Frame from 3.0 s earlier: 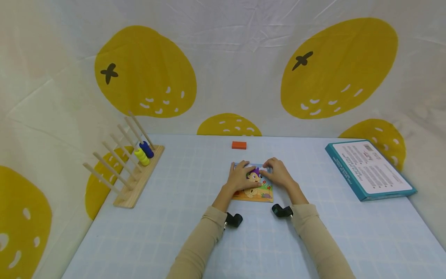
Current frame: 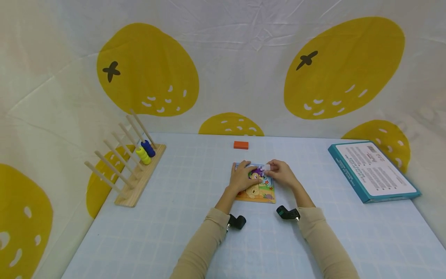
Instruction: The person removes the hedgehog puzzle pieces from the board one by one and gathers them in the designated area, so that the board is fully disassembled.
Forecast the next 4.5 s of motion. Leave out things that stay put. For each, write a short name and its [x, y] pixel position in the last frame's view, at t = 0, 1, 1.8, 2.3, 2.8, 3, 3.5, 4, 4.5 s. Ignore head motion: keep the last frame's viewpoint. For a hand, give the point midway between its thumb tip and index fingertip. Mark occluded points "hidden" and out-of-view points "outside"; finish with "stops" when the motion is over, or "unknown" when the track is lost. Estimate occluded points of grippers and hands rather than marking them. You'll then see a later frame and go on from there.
puzzle corner piece with purple spikes and pink butterfly: [265, 168] [300, 164] [319, 170] stops
right hand: [265, 170] [303, 160] [324, 170] [322, 171] [313, 167] [286, 169] [266, 179] [266, 178] [259, 168]

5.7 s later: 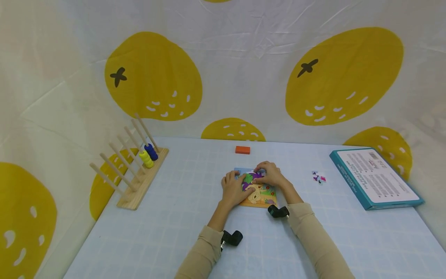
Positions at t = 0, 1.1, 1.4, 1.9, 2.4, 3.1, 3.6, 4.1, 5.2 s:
puzzle edge piece with purple spikes and green leaf: [254, 175] [253, 174] [253, 174] [275, 165] [302, 169] [302, 172] stops
right hand: [253, 177] [254, 176] [254, 177] [276, 163] [303, 167] [304, 172] [306, 171] [305, 170] [277, 169]

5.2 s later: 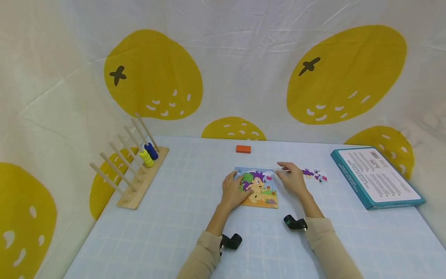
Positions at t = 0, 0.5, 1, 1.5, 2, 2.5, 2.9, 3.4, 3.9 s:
puzzle corner piece with blue sky and green leaf: [242, 172] [242, 172] [242, 172] [241, 174] [242, 173] [243, 173] [251, 166] [285, 164] [289, 168]
left hand: [248, 184] [248, 191] [249, 193] stops
right hand: [278, 169] [250, 171] [244, 176] [244, 177] [244, 177] [245, 175] [253, 164] [288, 159] [291, 165]

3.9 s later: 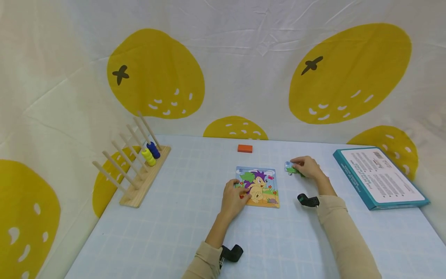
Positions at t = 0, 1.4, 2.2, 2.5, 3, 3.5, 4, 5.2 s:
left hand: [249, 193] [249, 193] [252, 194] [254, 195] [255, 196] [259, 196] [259, 197] [265, 206]
right hand: [293, 164] [287, 171] [263, 183] [264, 186] [267, 190] [268, 189] stops

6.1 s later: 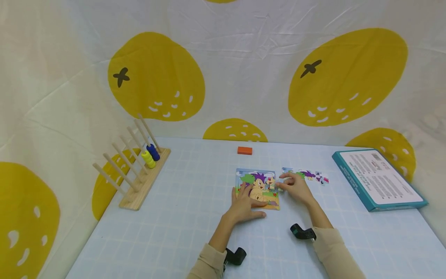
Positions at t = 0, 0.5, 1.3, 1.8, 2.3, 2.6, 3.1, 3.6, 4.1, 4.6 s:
puzzle edge piece with hedgehog face and red flower: [275, 184] [320, 190] [326, 193] stops
right hand: [279, 182] [326, 185] [331, 196] [331, 194] [330, 191] [330, 191] [331, 191] [325, 184] [276, 178] [259, 183]

